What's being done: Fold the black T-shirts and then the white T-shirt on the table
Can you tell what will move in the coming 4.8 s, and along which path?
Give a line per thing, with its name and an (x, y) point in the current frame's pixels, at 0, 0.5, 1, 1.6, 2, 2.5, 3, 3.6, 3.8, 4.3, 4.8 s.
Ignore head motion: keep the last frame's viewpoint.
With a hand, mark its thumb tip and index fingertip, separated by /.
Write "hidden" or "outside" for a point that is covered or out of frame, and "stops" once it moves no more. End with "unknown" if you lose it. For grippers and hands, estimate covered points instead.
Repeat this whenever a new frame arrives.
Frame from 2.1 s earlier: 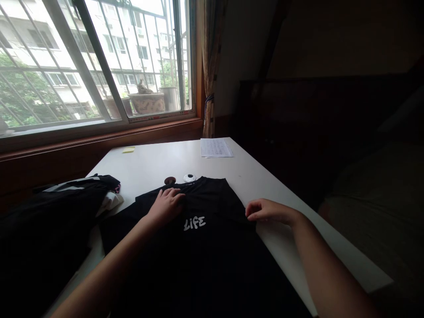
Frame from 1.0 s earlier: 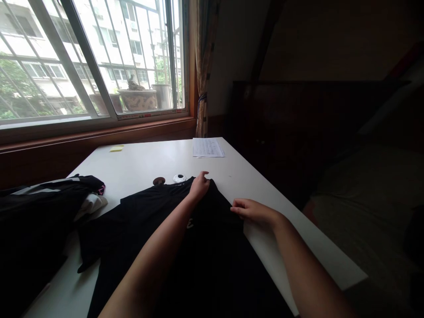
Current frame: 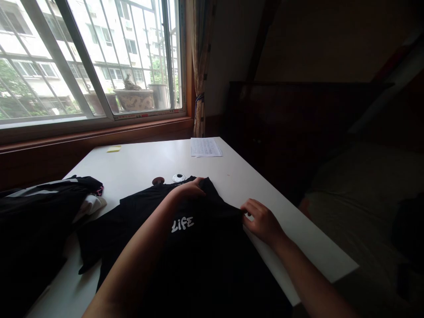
left hand: (205, 195)/(205, 179) (211, 189)/(215, 184) (209, 188)/(212, 179) (206, 187)/(211, 182) (204, 186)/(210, 178) (205, 187)/(207, 177) (204, 187)/(206, 177) (212, 217)/(216, 217) (205, 204)/(209, 205) (203, 205)/(206, 195) (199, 208)/(206, 191)
right hand: (243, 213)/(242, 216) (245, 224)/(238, 225) (240, 226)/(240, 224) (245, 220)/(243, 219) (244, 221)/(242, 222) (242, 218)/(239, 209) (239, 226)/(232, 216) (243, 217)/(242, 217) (242, 219)/(242, 219) (245, 224)/(243, 222) (242, 219)/(234, 217)

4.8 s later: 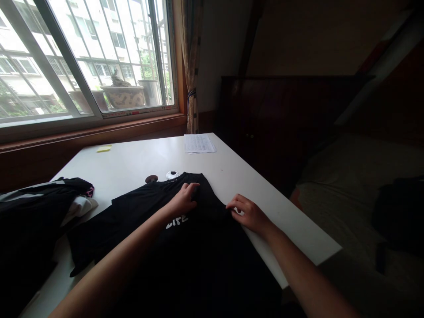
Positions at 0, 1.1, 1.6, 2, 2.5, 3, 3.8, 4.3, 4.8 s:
left hand: (192, 203)/(200, 187) (205, 175)/(200, 166) (207, 178)/(204, 166) (207, 174)/(206, 169) (213, 186)/(217, 185) (215, 196)/(220, 186) (209, 184)/(210, 174) (217, 205)/(220, 199) (217, 214)/(217, 214)
right hand: (235, 211)/(227, 210) (238, 214)/(235, 214) (238, 213)/(232, 212) (238, 215)/(233, 216) (232, 214)/(229, 214) (227, 220)/(222, 222) (226, 215)/(224, 217) (233, 205)/(230, 207) (233, 214)/(223, 201)

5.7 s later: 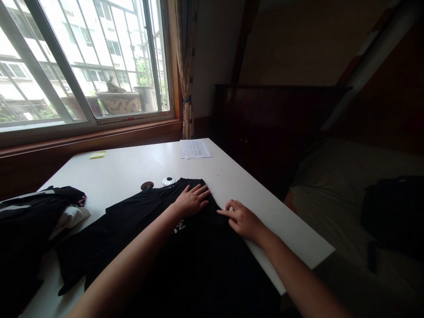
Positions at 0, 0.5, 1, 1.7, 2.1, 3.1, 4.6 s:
black T-shirt with white LIFE print: (177, 256) (177, 257) (177, 258) (178, 259) (178, 260) (175, 262) (165, 265)
left hand: (208, 203)/(212, 192) (196, 195)/(199, 187) (208, 197)/(209, 186) (203, 193)/(203, 183) (199, 191)/(201, 181) (81, 240)/(81, 226) (111, 262)/(121, 241)
right hand: (232, 218)/(217, 213) (229, 212)/(233, 218) (230, 213)/(232, 216) (223, 222)/(223, 215) (223, 231)/(226, 221) (225, 217)/(226, 221) (114, 218)/(126, 200)

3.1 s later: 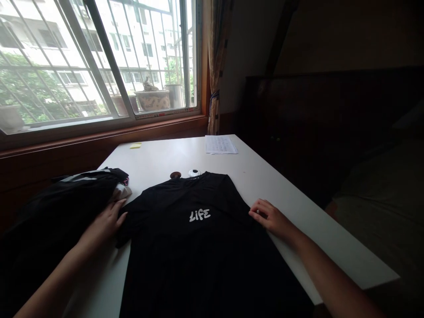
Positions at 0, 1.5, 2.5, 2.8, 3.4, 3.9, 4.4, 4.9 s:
left hand: (126, 211)/(125, 200) (151, 230)/(160, 214) (133, 233)/(137, 228) (135, 235)/(137, 230) (132, 240)/(139, 238) (130, 243)/(135, 247) (145, 232)/(152, 211) (155, 248)/(162, 220)
right hand: (251, 213)/(252, 218) (151, 197)/(159, 184) (158, 192)/(163, 183) (162, 207)/(168, 187) (157, 191)/(162, 190) (151, 186)/(153, 188) (152, 185)/(154, 186) (151, 186)/(157, 183)

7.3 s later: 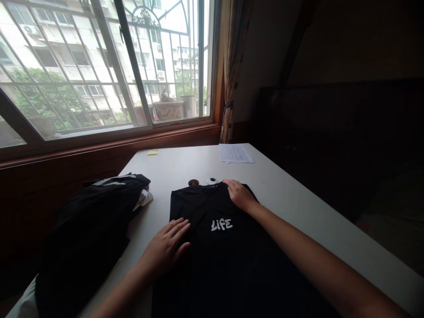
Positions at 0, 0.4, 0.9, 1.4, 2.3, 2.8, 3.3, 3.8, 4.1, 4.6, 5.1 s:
black T-shirt with white LIFE print: (222, 255) (222, 255) (222, 255) (219, 251) (220, 251) (221, 251) (223, 243) (233, 228) stops
left hand: (188, 245)/(192, 224) (182, 217)/(182, 206) (185, 201)/(182, 191) unknown
right hand: (229, 188)/(221, 182) (247, 199)/(242, 193) (244, 197)/(242, 188) (240, 192)/(239, 184) (246, 206)/(245, 191) (278, 234)/(276, 220) (272, 216)/(269, 206) (250, 190)/(251, 184) (238, 192)/(238, 185) (239, 253)/(230, 232) (325, 233)/(332, 236)

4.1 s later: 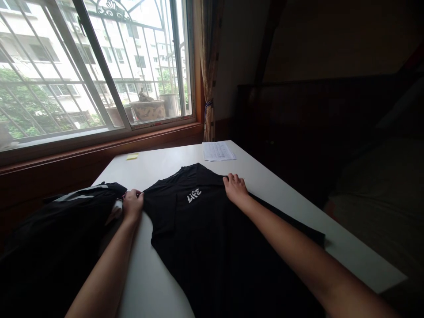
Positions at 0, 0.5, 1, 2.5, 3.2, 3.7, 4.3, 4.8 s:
black T-shirt with white LIFE print: (215, 225) (216, 227) (217, 227) (215, 236) (213, 236) (206, 232) stops
left hand: (142, 193)/(141, 195) (141, 194)/(141, 196) (141, 194)/(141, 196) (109, 276)/(108, 274) (149, 197)/(144, 195) (138, 199)/(138, 191) (187, 197)/(184, 186) (182, 192)/(180, 185)
right hand: (219, 191)/(219, 184) (219, 254)/(210, 234) (297, 221)/(302, 223) (247, 177)/(247, 179) (257, 178)/(259, 178) (249, 174)/(249, 174) (194, 196)/(197, 186) (241, 182)/(242, 177)

